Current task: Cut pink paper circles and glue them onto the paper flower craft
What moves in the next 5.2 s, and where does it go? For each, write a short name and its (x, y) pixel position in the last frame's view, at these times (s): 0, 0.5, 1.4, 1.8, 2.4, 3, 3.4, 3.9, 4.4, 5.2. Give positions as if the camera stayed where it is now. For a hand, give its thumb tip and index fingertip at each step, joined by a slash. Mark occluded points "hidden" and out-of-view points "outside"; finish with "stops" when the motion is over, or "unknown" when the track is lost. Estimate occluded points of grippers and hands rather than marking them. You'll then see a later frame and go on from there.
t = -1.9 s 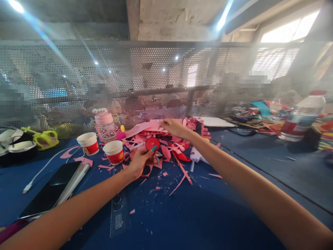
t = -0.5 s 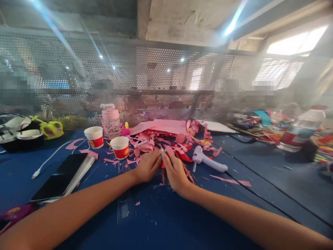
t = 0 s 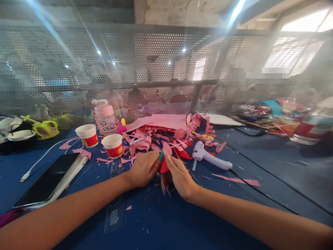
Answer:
red paper circle: (163, 165) (164, 163) (165, 166) (167, 171) (168, 171) (167, 169) (165, 168) (163, 167) (164, 161) (151, 142)
left hand: (161, 160)/(159, 164) (160, 159)/(159, 163) (165, 165)/(159, 165) (165, 167)/(161, 169) (167, 167)/(161, 170) (165, 167)/(160, 172) (159, 160)/(157, 166) (145, 141)/(143, 143) (167, 171)/(162, 145) (156, 147)/(148, 133)
right hand: (165, 153)/(163, 167) (165, 153)/(163, 164) (164, 155)/(165, 164) (163, 154)/(163, 167) (162, 154)/(166, 167) (164, 154)/(167, 166) (164, 154)/(167, 166) (164, 155)/(164, 169) (165, 154)/(169, 165) (186, 140)/(188, 140)

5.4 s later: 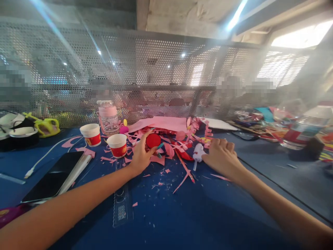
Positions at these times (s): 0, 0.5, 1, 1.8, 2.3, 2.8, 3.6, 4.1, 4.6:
red paper circle: (153, 141) (153, 144) (158, 148) (172, 174) stops
lavender hot glue gun: (200, 154) (206, 155) (209, 153) (217, 148) (205, 154) (203, 154) (202, 154) (202, 156) (205, 153)
left hand: (158, 146)/(152, 131) (161, 149)/(155, 134) (167, 158)/(160, 139) (175, 186)/(177, 154) (157, 146)/(151, 138) (168, 171)/(170, 161) (155, 145)/(152, 140) (156, 147)/(152, 135) (169, 182)/(174, 162)
right hand: (207, 153)/(209, 144) (209, 165)/(208, 153) unknown

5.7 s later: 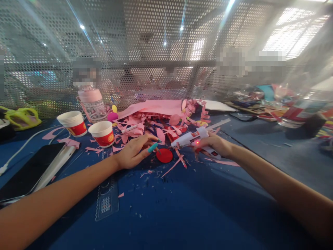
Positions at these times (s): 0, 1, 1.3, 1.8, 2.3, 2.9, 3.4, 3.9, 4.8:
right hand: (195, 146)/(198, 150) (191, 148)/(195, 151) (192, 147)/(196, 151) (193, 146)/(199, 151) (195, 147)/(202, 151) (199, 147)/(205, 151) (201, 149)/(207, 154) (199, 151)/(206, 153) (195, 154)/(199, 154)

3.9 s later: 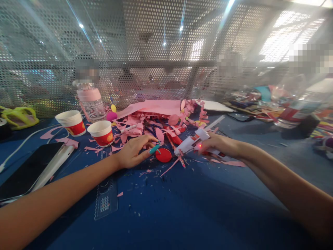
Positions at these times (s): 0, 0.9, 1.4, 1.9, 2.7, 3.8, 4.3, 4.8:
lavender hot glue gun: (195, 142) (192, 144) (192, 144) (190, 145) (188, 146) (184, 146) stops
left hand: (153, 151)/(158, 143) (153, 151)/(158, 143) (153, 151)/(158, 143) (154, 151)/(158, 143) (153, 151)/(158, 143) (151, 149)/(157, 143) (150, 147)/(155, 139) (150, 145)/(154, 138)
right hand: (197, 150)/(204, 153) (194, 153)/(198, 153) (194, 155)/(197, 154) unknown

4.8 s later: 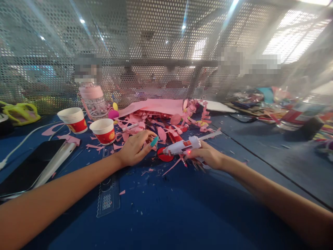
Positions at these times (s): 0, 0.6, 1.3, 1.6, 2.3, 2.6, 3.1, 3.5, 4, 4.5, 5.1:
lavender hot glue gun: (185, 147) (185, 146) (185, 144) (185, 144) (187, 142) (188, 141) (191, 140) (187, 142) (186, 142) (189, 140) (193, 139)
left hand: (153, 144)/(157, 138) (149, 162)/(150, 161) (151, 164)/(153, 163) (152, 162)/(153, 161) (154, 161)/(151, 161) stops
right hand: (187, 156)/(185, 159) (186, 155)/(184, 157) (186, 153)/(184, 154) (187, 153)/(182, 152) (188, 151)/(187, 151) (189, 150)/(189, 151) (193, 149)/(194, 149) (189, 151)/(186, 152) (187, 151)/(186, 151) (190, 149)/(191, 149) (195, 148)/(198, 149)

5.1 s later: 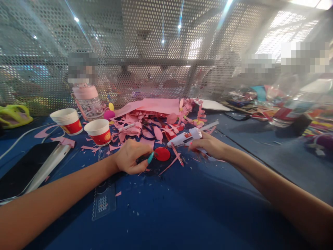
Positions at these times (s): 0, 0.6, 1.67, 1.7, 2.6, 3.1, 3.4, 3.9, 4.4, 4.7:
lavender hot glue gun: (188, 138) (192, 139) (191, 142) (191, 143) (188, 145) (192, 142) (192, 143) (186, 145) (182, 146) (181, 146)
left hand: (150, 159)/(147, 161) (150, 159)/(147, 161) (150, 159)/(152, 158) (150, 159)/(153, 157) (149, 158)/(154, 156) (149, 159)/(153, 157) (150, 157)/(150, 157) (150, 154)/(153, 154) (150, 153)/(151, 153) (149, 150)/(152, 150)
right hand: (190, 147)/(194, 148) (195, 148)/(199, 149) (195, 154)/(200, 155) (195, 154)/(200, 155) (193, 155)/(198, 157) (196, 154)/(199, 155) (196, 153)/(200, 155) (190, 156)/(192, 159) (184, 156)/(181, 157) (183, 156)/(181, 158)

